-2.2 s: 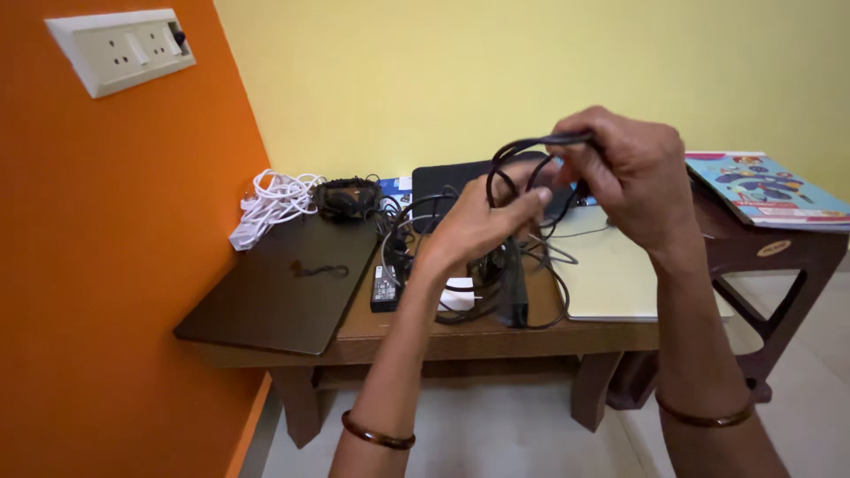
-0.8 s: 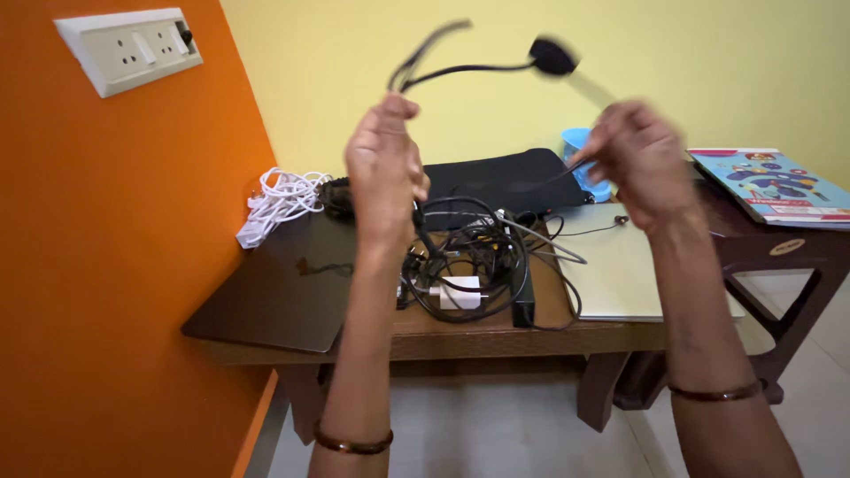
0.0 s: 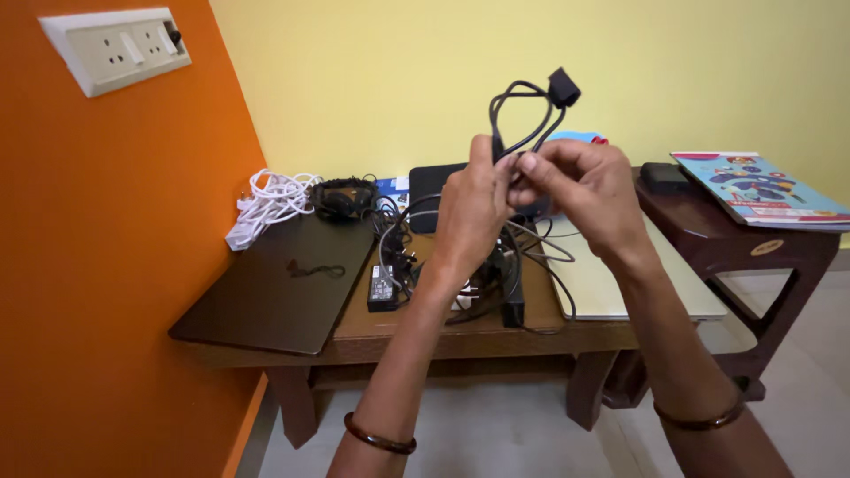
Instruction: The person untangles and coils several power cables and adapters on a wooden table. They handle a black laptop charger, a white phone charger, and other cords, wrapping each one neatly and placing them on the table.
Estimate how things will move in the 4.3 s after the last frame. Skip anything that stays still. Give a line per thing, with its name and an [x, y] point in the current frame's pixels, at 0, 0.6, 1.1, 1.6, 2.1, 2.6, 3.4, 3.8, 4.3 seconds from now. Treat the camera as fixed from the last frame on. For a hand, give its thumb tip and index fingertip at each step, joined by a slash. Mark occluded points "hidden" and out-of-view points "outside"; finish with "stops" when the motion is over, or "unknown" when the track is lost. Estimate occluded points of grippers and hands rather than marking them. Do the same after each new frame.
black laptop charger with cable: [525, 126] [469, 101] [421, 155] [509, 126] [487, 147] [437, 134] [473, 147] [609, 63] [603, 86]
left hand: [511, 156]/[500, 162] [472, 119]/[471, 127] [303, 78]/[345, 77] [420, 113]/[423, 124] [486, 160]/[488, 153] [434, 146]/[431, 134] [418, 132]/[432, 109] [344, 146]/[382, 138] [478, 124]/[453, 90]
right hand: [527, 159]/[518, 168] [500, 150]/[497, 150] [492, 175]/[487, 171] [603, 83]/[597, 77] [513, 141]/[509, 123] [576, 130]/[563, 102] [466, 214]/[470, 183] [621, 110]/[606, 103] [604, 115]/[586, 108]

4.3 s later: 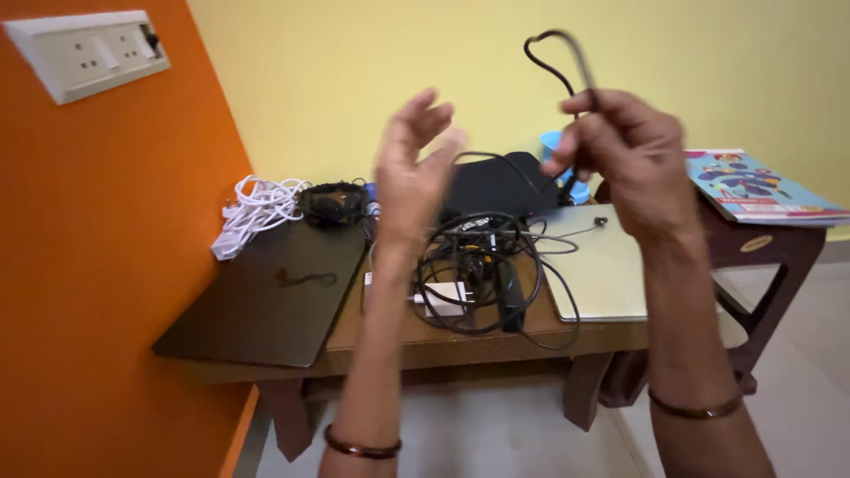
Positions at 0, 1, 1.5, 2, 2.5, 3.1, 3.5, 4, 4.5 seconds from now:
black laptop charger with cable: [584, 86] [493, 170] [399, 149] [358, 149] [504, 141] [463, 136] [438, 146] [406, 154] [448, 134]
left hand: [461, 127]/[435, 93] [409, 109]/[421, 90] [440, 107]/[441, 87] [380, 101]/[406, 111] [451, 176]/[428, 151] [434, 128]/[459, 139] [382, 114]/[417, 123] [345, 120]/[374, 125] [457, 154]/[430, 122]
right hand: [587, 115]/[569, 108] [529, 231]/[501, 216] [481, 211]/[486, 194] [463, 243]/[473, 243] [505, 157]/[496, 177] [491, 151]/[481, 115] [470, 178]/[455, 142] [436, 212]/[408, 184] [455, 158]/[441, 135]

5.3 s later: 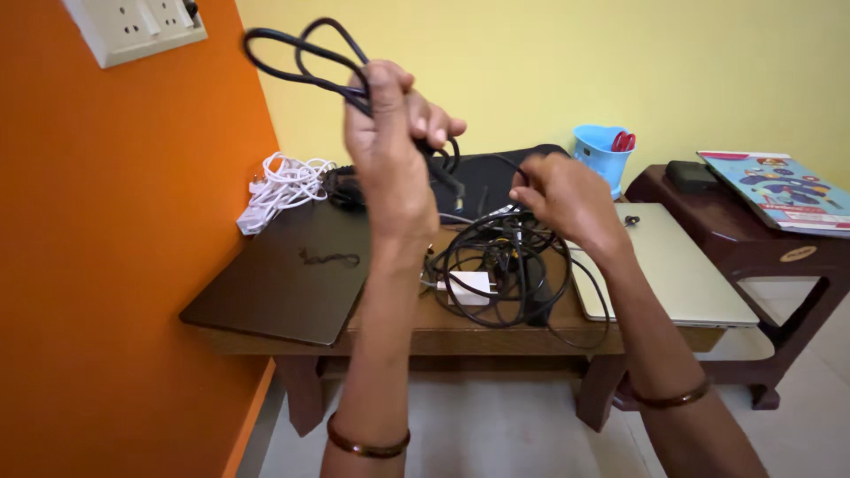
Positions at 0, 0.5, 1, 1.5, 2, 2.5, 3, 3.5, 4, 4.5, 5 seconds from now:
black laptop charger with cable: [365, 96] [508, 140] [519, 163] [435, 129] [369, 115] [407, 121] [520, 149] [505, 148] [607, 115] [598, 115] [540, 164]
left hand: [377, 77]/[413, 96] [527, 158]/[524, 144] [548, 209]/[539, 193] [470, 110]/[478, 130] [392, 86]/[419, 112] [429, 101]/[455, 130] [528, 181]/[529, 179] [531, 178]/[522, 178] [497, 238]/[493, 242] [465, 254]/[447, 209] [533, 222]/[530, 148]
right hand: [512, 197]/[524, 184] [546, 143]/[533, 160] [554, 127]/[540, 149] [555, 144]/[546, 143] [538, 233]/[534, 230] [530, 178]/[520, 161] [490, 189]/[494, 132] [498, 165]/[496, 136] [588, 111]/[584, 113] [584, 115]/[582, 116] [543, 175]/[546, 161]

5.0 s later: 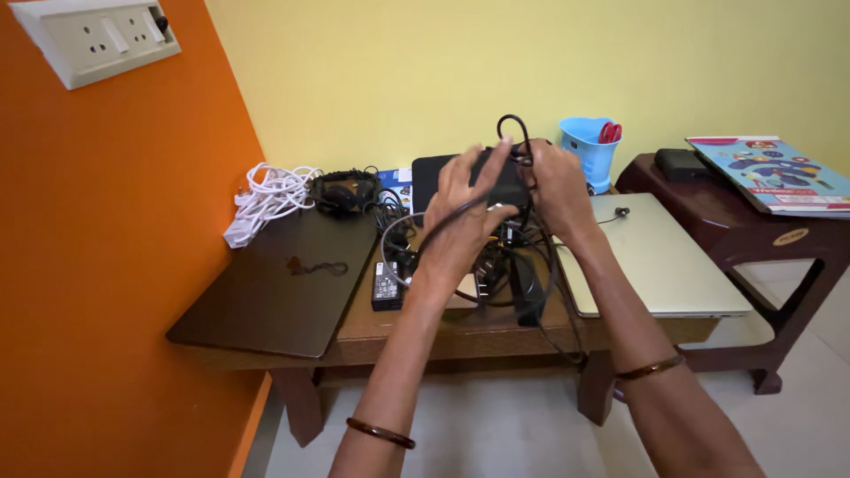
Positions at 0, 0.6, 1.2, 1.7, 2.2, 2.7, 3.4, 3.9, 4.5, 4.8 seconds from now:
black laptop charger with cable: [518, 157] [493, 197] [485, 215] [484, 214] [497, 215] [413, 111] [464, 194] [498, 110] [398, 165] [293, 168]
left hand: [514, 216]/[505, 141] [506, 230]/[454, 149] [472, 198]/[468, 201] [461, 200]/[459, 206] [492, 204]/[476, 222] [369, 100]/[382, 120] [467, 145]/[465, 160] [532, 137]/[485, 104] [453, 107]/[486, 115] [285, 103]/[346, 110]
right hand: [522, 167]/[525, 153] [510, 190]/[502, 175] [498, 212]/[501, 208] [497, 207]/[497, 186] [514, 177]/[523, 167] [559, 160]/[557, 148] [459, 245]/[464, 131] [496, 141]/[503, 120] [507, 228]/[500, 136] [537, 279]/[527, 279]

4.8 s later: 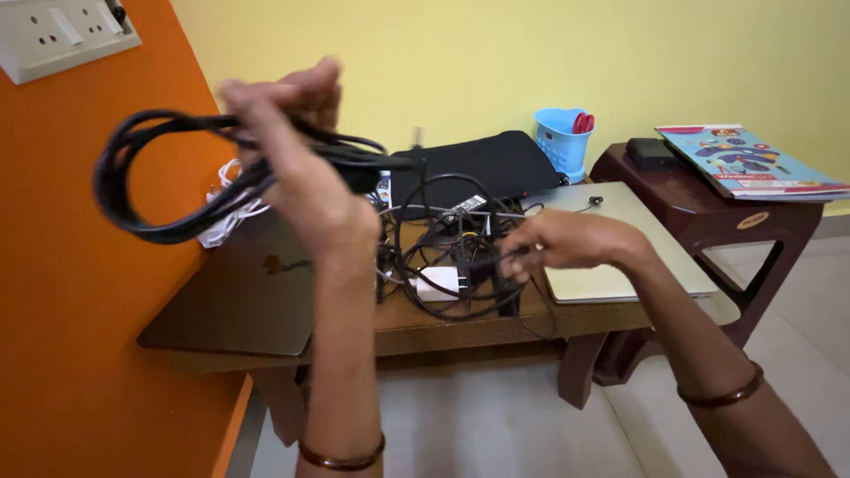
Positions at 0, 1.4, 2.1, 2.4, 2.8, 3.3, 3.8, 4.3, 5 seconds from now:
black laptop charger with cable: [252, 166] [488, 193] [523, 231] [535, 227] [564, 227] [466, 181] [468, 211] [529, 253] [546, 197]
left hand: [233, 95]/[303, 102] [525, 184]/[520, 208] [518, 266]/[517, 251] [540, 268]/[541, 244] [576, 267]/[586, 246] [492, 182]/[507, 177] [477, 142]/[493, 128] [407, 125]/[420, 114] [421, 132]/[435, 120]
right hand: [514, 270]/[504, 271] [536, 155]/[541, 145] [558, 162]/[563, 168] [577, 138]/[577, 151] [601, 123]/[593, 141] [536, 225]/[523, 219] [492, 318]/[497, 255] [522, 281]/[513, 206] [550, 183]/[546, 123]

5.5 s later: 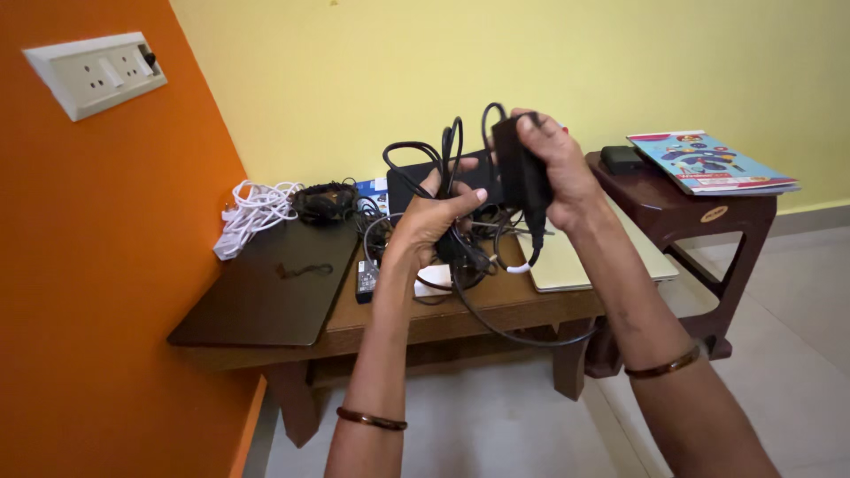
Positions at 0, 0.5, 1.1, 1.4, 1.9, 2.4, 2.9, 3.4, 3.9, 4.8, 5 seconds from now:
black laptop charger with cable: [518, 170] [546, 169] [537, 189] [534, 164] [504, 171] [488, 155] [314, 117] [369, 121] [516, 156] [553, 180] [541, 175]
left hand: [483, 191]/[476, 164] [372, 142]/[381, 155] [265, 146]/[272, 155] [457, 183]/[441, 163] [528, 210]/[502, 175] [506, 211]/[488, 171] [386, 148]/[361, 110] [421, 170]/[401, 125] [545, 226]/[533, 168] [556, 248]/[539, 191] [561, 241]/[534, 178]
right hand: [526, 121]/[515, 117] [551, 125]/[524, 104] [528, 153]/[505, 130] [545, 106]/[523, 121] [507, 131]/[509, 100] [493, 133]/[502, 83] [524, 186]/[526, 151] [574, 113]/[561, 138] [551, 98]/[537, 115] [572, 84]/[544, 107] [564, 91]/[537, 107]

